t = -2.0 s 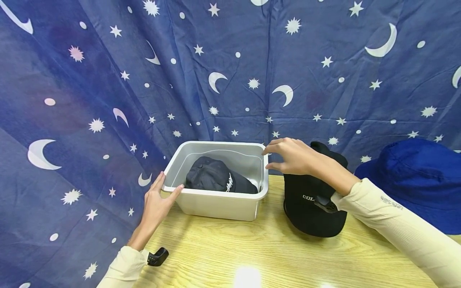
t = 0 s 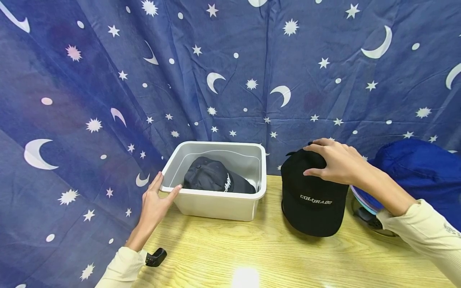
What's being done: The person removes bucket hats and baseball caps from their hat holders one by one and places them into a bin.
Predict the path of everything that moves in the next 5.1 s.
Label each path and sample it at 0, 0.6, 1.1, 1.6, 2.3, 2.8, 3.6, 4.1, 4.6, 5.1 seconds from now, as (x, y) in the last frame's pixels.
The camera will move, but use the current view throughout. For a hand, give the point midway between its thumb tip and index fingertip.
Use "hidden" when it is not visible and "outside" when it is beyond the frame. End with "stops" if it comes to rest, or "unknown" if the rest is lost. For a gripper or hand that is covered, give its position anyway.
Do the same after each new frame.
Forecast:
black Colorado baseball cap: (313, 192) (313, 192) (314, 189) (313, 187) (316, 184) (318, 186) (318, 187) (322, 190) (325, 187) (322, 182)
right hand: (303, 161) (312, 159) (319, 155) (321, 150) (327, 145) (330, 149) (345, 168) (346, 162) (349, 152) (339, 144)

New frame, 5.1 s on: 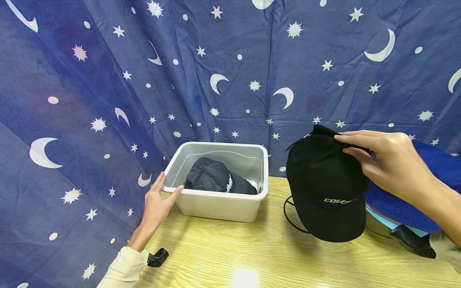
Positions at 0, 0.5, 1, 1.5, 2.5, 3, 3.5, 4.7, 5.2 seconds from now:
black Colorado baseball cap: (328, 183) (309, 170) (299, 162) (286, 152) (245, 139) (233, 140) (226, 142) (218, 160) (217, 167)
right hand: (344, 145) (317, 129) (304, 118) (291, 105) (248, 98) (234, 101) (227, 105) (215, 128) (210, 140)

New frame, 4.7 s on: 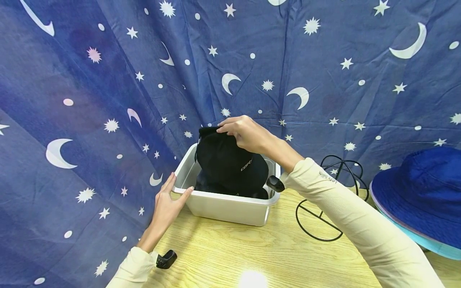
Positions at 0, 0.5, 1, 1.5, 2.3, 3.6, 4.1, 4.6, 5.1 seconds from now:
black Colorado baseball cap: (229, 162) (228, 170) (224, 178) stops
right hand: (227, 130) (220, 142) (219, 156) (219, 173) (233, 167) (278, 157) (303, 153) (321, 151) (340, 152)

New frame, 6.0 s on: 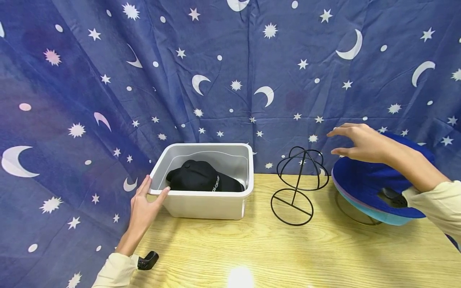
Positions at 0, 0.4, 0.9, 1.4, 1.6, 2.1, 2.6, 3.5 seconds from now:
dark blue bucket hat: (382, 178) (382, 178) (382, 178) (382, 178) (382, 178) (374, 170) (368, 170) (369, 169)
right hand: (328, 144) (339, 143) (357, 144) (378, 144) (384, 144) (389, 143) (391, 142) (395, 137)

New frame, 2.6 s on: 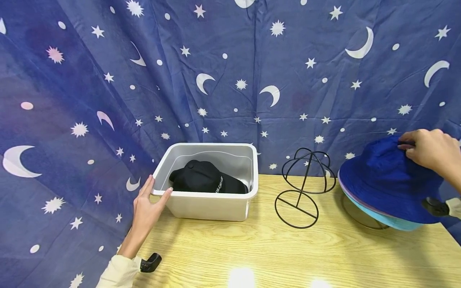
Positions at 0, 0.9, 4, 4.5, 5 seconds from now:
dark blue bucket hat: (393, 179) (394, 178) (385, 140) (364, 134) (337, 129)
right hand: (402, 144) (406, 139) (416, 72) (390, 66) (367, 61)

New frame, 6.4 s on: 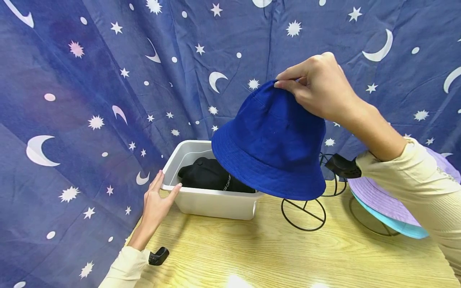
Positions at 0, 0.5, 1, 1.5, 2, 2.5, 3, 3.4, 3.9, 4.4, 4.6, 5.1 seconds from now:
dark blue bucket hat: (274, 142) (254, 148) (240, 150) (228, 153) (218, 155) (213, 156) (215, 164) (211, 172) stops
right hand: (275, 83) (252, 96) (237, 104) (224, 112) (211, 116) (208, 120) (209, 135) (211, 153) (213, 159) (214, 161) (216, 160) (224, 157)

